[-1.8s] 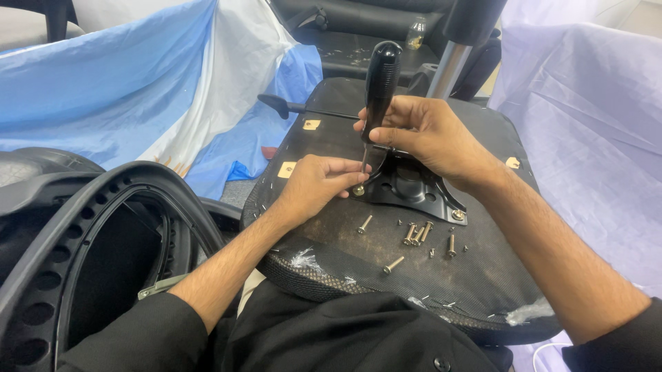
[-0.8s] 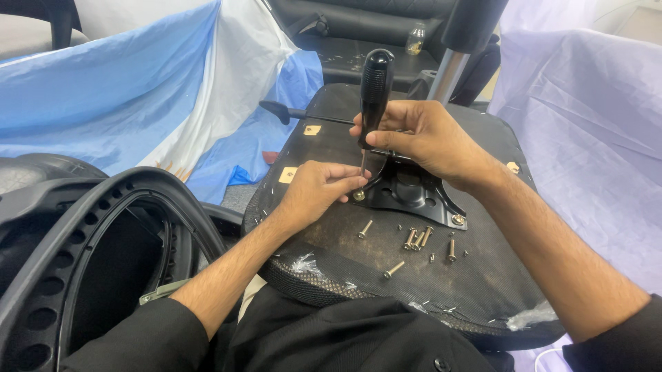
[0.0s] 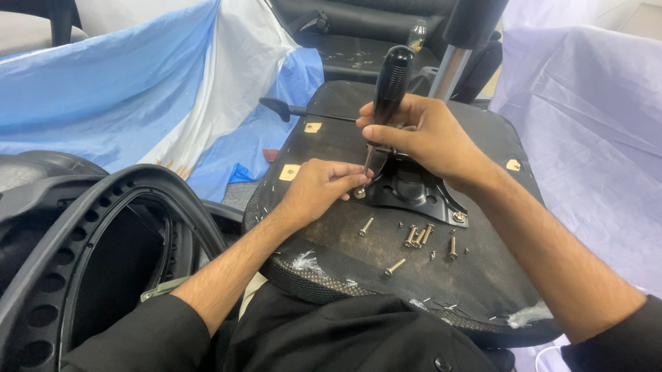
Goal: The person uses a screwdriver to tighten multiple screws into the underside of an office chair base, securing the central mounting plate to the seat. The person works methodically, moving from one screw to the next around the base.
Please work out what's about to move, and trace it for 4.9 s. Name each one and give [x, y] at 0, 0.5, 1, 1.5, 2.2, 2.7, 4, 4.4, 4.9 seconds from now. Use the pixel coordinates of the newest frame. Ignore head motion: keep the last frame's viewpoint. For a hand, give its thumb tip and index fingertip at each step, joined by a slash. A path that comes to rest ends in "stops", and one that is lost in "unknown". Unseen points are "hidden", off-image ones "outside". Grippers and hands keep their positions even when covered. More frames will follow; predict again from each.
right hand: [370, 132]/[367, 116] [376, 135]/[372, 123] [363, 136]/[376, 129] [375, 139]/[369, 124] [367, 143]/[365, 127] [371, 143]/[366, 132] [365, 141]/[369, 130] [355, 143]/[374, 132] [369, 138]/[366, 123]

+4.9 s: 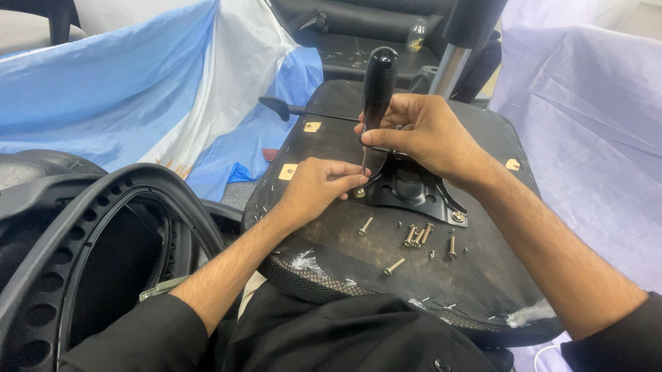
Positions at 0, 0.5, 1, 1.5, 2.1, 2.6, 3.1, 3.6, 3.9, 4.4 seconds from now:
right hand: [368, 137]/[365, 122] [365, 140]/[366, 127] [371, 136]/[367, 119] [369, 138]/[361, 116] [366, 141]/[370, 130] [365, 142]/[364, 125] [368, 140]/[362, 128] [363, 144]/[380, 137] [370, 145]/[364, 124] [367, 148]/[373, 137]

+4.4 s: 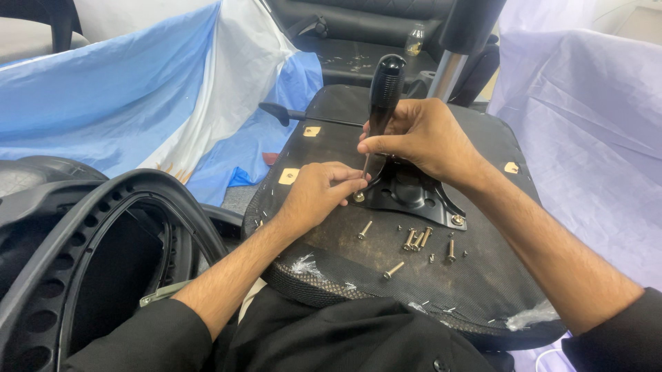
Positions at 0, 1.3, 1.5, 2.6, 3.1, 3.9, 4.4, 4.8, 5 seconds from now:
right hand: [365, 149]/[372, 138] [365, 142]/[377, 127] [355, 144]/[373, 134] [355, 142]/[371, 131] [373, 133]/[367, 118] [371, 135]/[365, 116] [375, 144]/[366, 127] [369, 140]/[370, 128] [365, 141]/[378, 133]

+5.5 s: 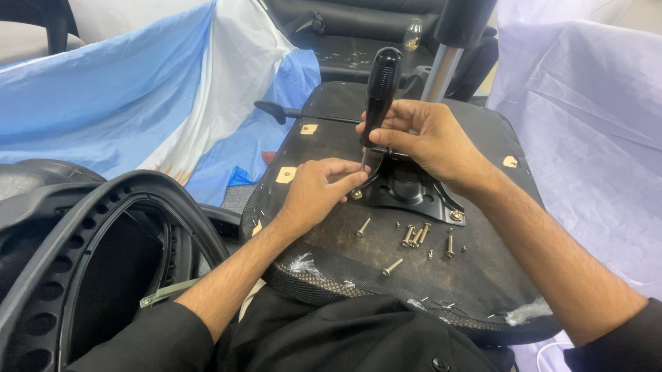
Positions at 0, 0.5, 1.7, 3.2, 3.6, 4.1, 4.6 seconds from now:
right hand: [374, 135]/[366, 118] [364, 140]/[366, 127] [373, 141]/[362, 126] [364, 145]/[380, 136] [376, 138]/[365, 115] [371, 139]/[372, 126] [361, 142]/[374, 129]

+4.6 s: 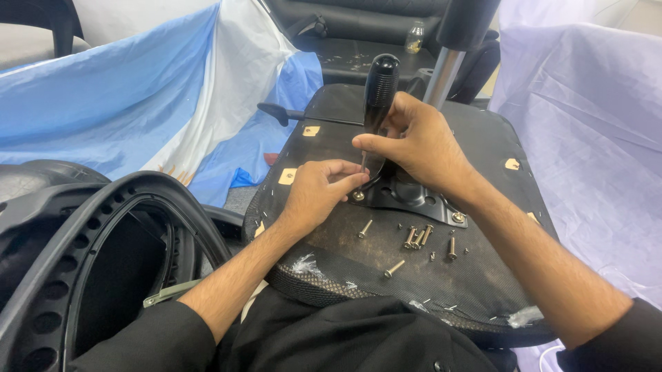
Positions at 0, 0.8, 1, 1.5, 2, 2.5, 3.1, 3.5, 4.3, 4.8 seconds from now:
right hand: [361, 142]/[375, 128] [363, 143]/[365, 127] [364, 147]/[372, 133] [368, 144]/[362, 130] [362, 147]/[377, 139] [372, 150]/[357, 133] [361, 150]/[372, 142] [369, 143]/[362, 125] [367, 151]/[377, 140] [366, 145]/[367, 129]

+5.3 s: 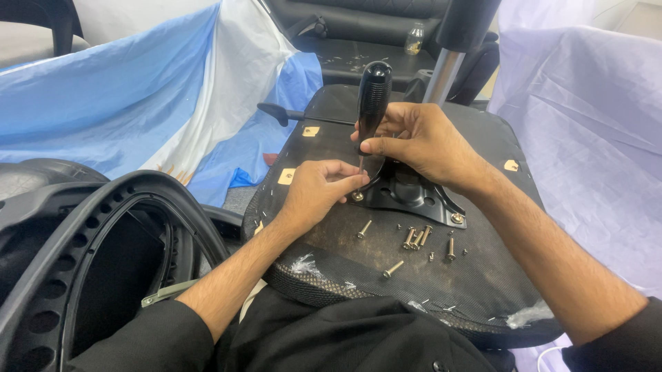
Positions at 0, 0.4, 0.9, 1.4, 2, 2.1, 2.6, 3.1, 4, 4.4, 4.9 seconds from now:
black-handled screwdriver: [370, 115] [371, 115] [376, 115] [374, 117] [385, 117] [385, 116] [377, 114] [389, 115] [378, 110] [386, 111] [374, 110]
right hand: [368, 146]/[362, 133] [362, 147]/[368, 135] [366, 148]/[360, 127] [365, 150]/[363, 137] [367, 149]/[370, 135] [374, 145]/[366, 126] [371, 145]/[365, 131] [366, 146]/[379, 133] [368, 139]/[372, 130] [364, 144]/[370, 131] [370, 137]/[365, 126]

